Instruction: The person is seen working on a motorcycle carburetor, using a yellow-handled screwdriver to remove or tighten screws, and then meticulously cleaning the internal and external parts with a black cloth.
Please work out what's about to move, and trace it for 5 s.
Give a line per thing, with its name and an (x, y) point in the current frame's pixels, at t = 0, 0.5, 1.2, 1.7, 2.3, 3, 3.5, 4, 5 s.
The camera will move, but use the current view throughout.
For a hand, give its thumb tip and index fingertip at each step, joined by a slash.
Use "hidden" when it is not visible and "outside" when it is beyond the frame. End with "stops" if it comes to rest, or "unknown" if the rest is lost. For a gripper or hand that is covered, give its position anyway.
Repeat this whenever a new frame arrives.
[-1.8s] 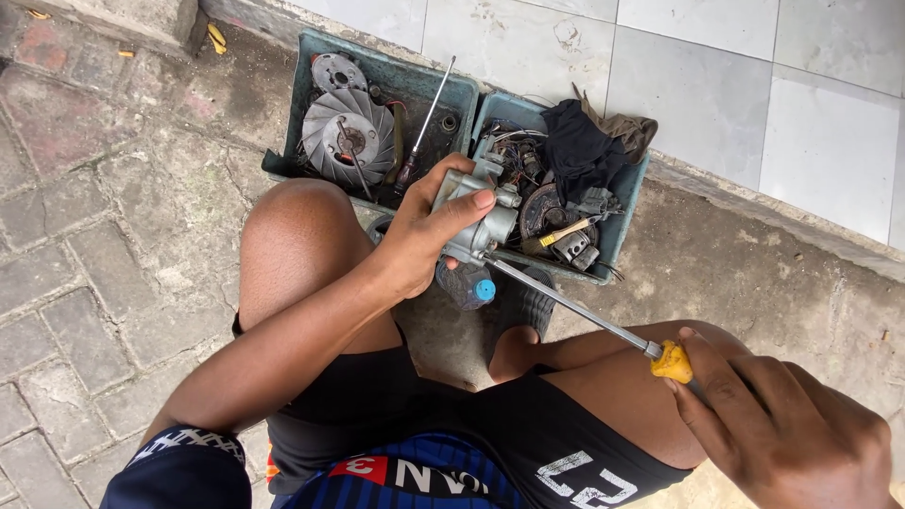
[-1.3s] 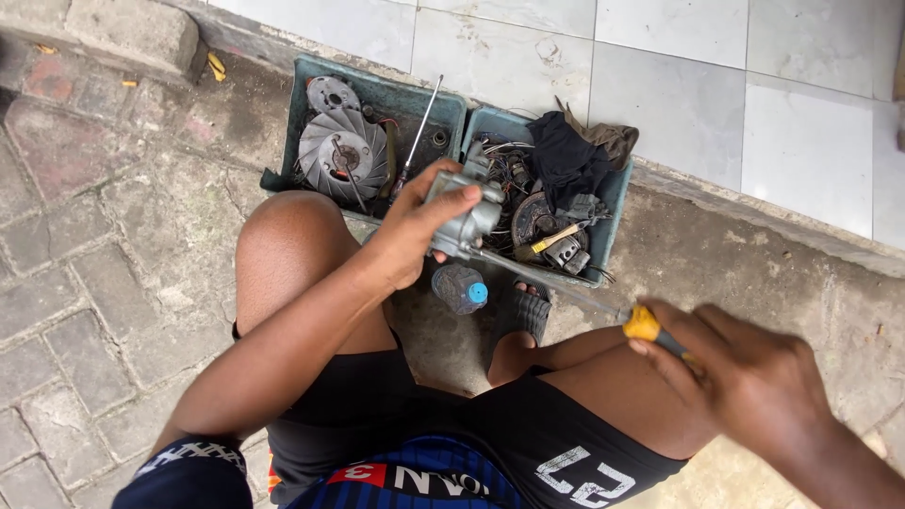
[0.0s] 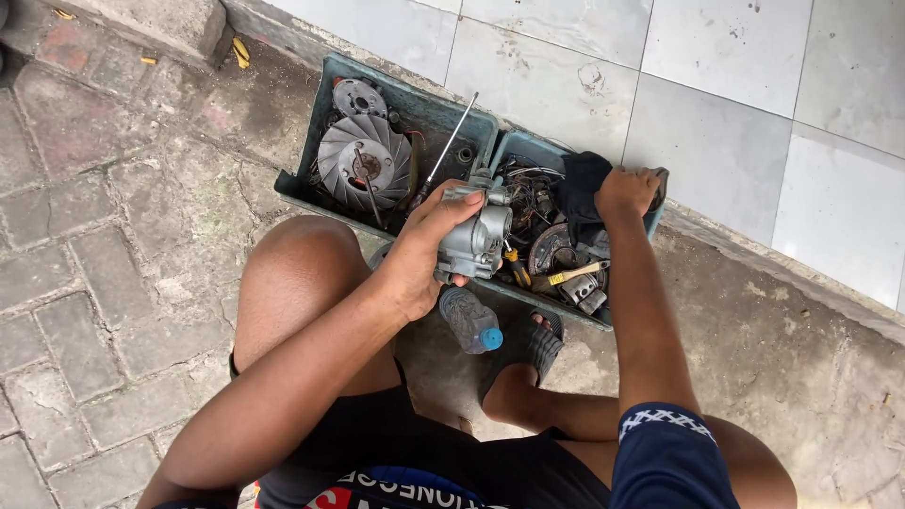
grey metal carburetor: (474, 230) (505, 256) (512, 258) (517, 259) (553, 270) (534, 261) (521, 233) (511, 247) (592, 308)
black and brown cloth: (591, 187) (639, 213) (559, 284) (620, 321) (593, 290) (572, 286) (529, 283) (617, 307) (571, 388)
left hand: (482, 196)/(485, 202) (497, 219)/(523, 220) (534, 234)/(584, 259) (490, 209)/(549, 232) (533, 227)/(581, 246) (508, 216)/(549, 243) (500, 204)/(544, 237) (456, 203)/(539, 208) (571, 286)/(624, 295)
right hand: (603, 190)/(619, 185) (705, 235)/(713, 195) (544, 374)/(533, 366) (750, 308)/(734, 280) (583, 322)/(643, 254) (615, 278)/(616, 251) (534, 311)/(527, 287) (715, 315)/(685, 314) (645, 405)/(638, 337)

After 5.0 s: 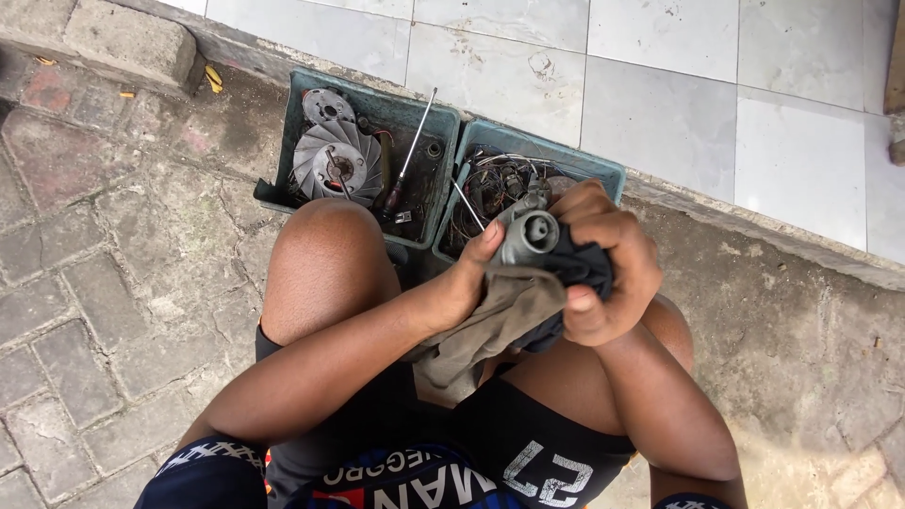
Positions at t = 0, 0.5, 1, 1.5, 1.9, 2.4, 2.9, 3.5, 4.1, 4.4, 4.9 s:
grey metal carburetor: (529, 233) (493, 187) (520, 193) (527, 207) (609, 155) (689, 140) (763, 147) (621, 167) (536, 208) (550, 191) (555, 192)
black and brown cloth: (516, 304) (522, 243) (522, 251) (470, 265) (505, 241) (464, 210) (398, 137) (512, 177) (477, 169) (468, 141) (552, 174)
left hand: (505, 213)/(558, 220) (489, 179)/(543, 197) (498, 191)/(519, 184) (502, 191)/(497, 156) (475, 181)/(490, 180) (441, 157)/(473, 147) (439, 152)/(458, 148) (524, 251)/(521, 223) (510, 195)/(524, 160) (529, 211)/(536, 183) (574, 228)/(571, 217)
right hand: (568, 293)/(563, 242) (599, 154)/(564, 150) (499, 249)/(538, 153) (503, 246)/(548, 181) (634, 181)/(651, 141) (752, 130)/(709, 95) (854, 158)/(774, 102) (689, 149)/(635, 102) (541, 193)/(528, 145) (570, 146)/(533, 163) (608, 154)/(570, 160)

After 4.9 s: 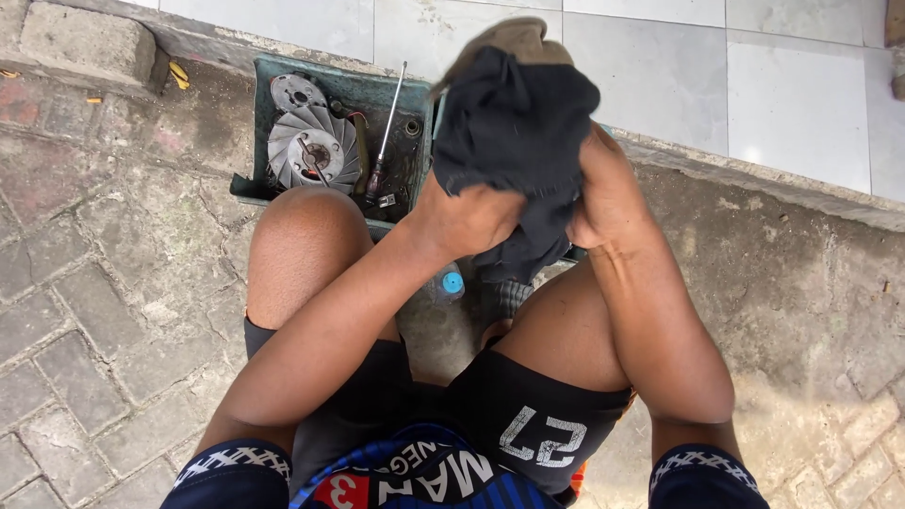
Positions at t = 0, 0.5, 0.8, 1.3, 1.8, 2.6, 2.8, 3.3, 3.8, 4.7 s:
grey metal carburetor: (522, 161) (528, 163) (532, 163) (573, 179) (588, 199) (539, 219) (547, 234) (537, 267) (541, 274) (572, 291)
black and brown cloth: (513, 141) (460, 116) (478, 128) (481, 160) (527, 185) (477, 167) (400, 152) (465, 225) (420, 237) (456, 235)
left hand: (541, 196)/(539, 185) (482, 137)/(490, 108) (505, 173)/(502, 158) (497, 164)/(466, 109) (563, 167)/(545, 106) (477, 139)/(460, 169) (488, 156)/(456, 166) (494, 247)/(496, 194) (471, 204)/(446, 211) (472, 268)/(465, 262)
right hand: (570, 115)/(533, 125) (503, 108)/(481, 110) (547, 124)/(522, 123) (610, 120)/(568, 125) (605, 151)/(579, 172) (541, 203)/(535, 196) (559, 241)/(553, 218) (555, 257)/(536, 247) (541, 297)/(544, 268) (612, 318)/(563, 283)

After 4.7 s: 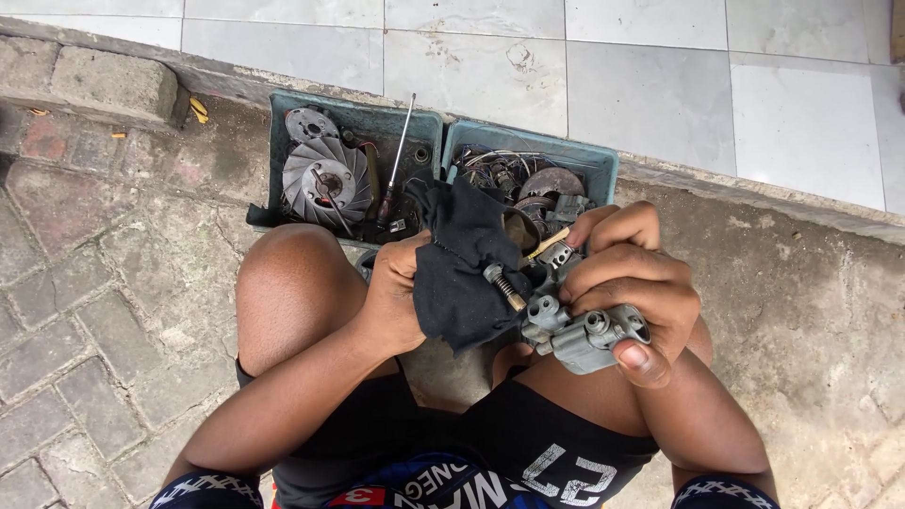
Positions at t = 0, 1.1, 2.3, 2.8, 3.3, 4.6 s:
grey metal carburetor: (580, 329) (575, 329) (546, 296) (582, 316) (493, 324) (616, 273)
black and brown cloth: (464, 269) (472, 311) (462, 261) (477, 249) (462, 231) (475, 244)
small screw with spring: (505, 287) (497, 341) (484, 259) (484, 253) hidden (483, 241)
left hand: (480, 302)/(474, 295) (463, 338)/(467, 299) (474, 282)/(481, 225) (466, 259)/(472, 233) (446, 229)/(446, 220) (442, 231)/(461, 183)
right hand: (620, 359)/(571, 319) (600, 334)/(564, 336) (564, 257)/(530, 279) (623, 276)/(574, 297) (510, 309)/(507, 307) (663, 277)/(617, 252)

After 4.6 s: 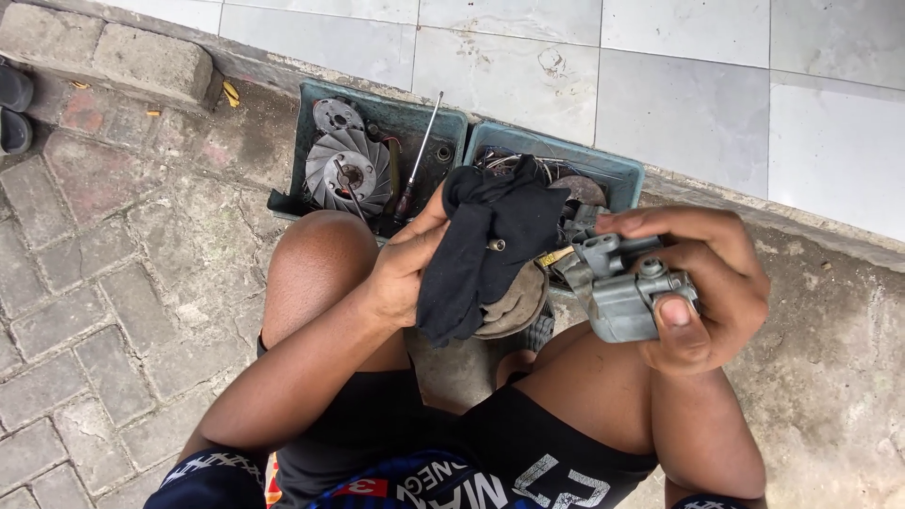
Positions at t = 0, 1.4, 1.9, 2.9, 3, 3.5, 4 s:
grey metal carburetor: (629, 290) (551, 341) (565, 330) (578, 332) (561, 332) (557, 362) (590, 335)
black and brown cloth: (488, 247) (509, 251) (492, 273) (453, 253) (469, 262) (491, 307) (422, 219)
left hand: (455, 232)/(479, 184) (509, 297)/(504, 265) (461, 299)/(502, 256) (458, 228)/(486, 213) (467, 238)/(494, 230) (503, 311)/(523, 263) (446, 193)/(490, 186)
right hand: (678, 299)/(632, 268) (560, 359)/(562, 322) (581, 341)/(572, 316) (577, 360)/(592, 324) (552, 357)/(574, 328) (567, 375)/(560, 348) (596, 380)/(608, 351)

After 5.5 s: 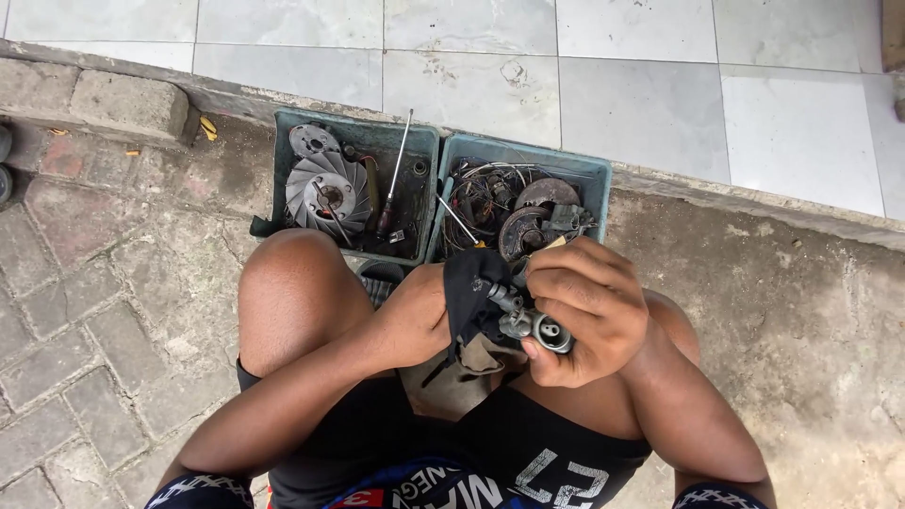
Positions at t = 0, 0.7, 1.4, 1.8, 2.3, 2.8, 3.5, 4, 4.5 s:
grey metal carburetor: (529, 318) (515, 304) (513, 309) (530, 288) (524, 275) (507, 255) (505, 286) (508, 330) (507, 329)
black and brown cloth: (474, 300) (455, 284) (458, 297) (450, 262) (424, 274) (458, 273) (448, 302) (475, 338) (461, 326)
left hand: (482, 299)/(498, 273) (482, 290)/(493, 264) (469, 304)/(484, 281) (459, 278)/(461, 262) (427, 249)/(439, 258) (473, 269)/(479, 221) (464, 280)/(488, 263) (486, 294)/(518, 265) (500, 277)/(514, 281)
right hand: (523, 338)/(540, 318) (515, 312)/(531, 299) (527, 309)/(534, 301) (547, 230)/(516, 246) (542, 207)/(497, 222) (523, 198)/(477, 191) (542, 249)/(503, 275) (531, 313)/(505, 310) (531, 308)/(509, 300)

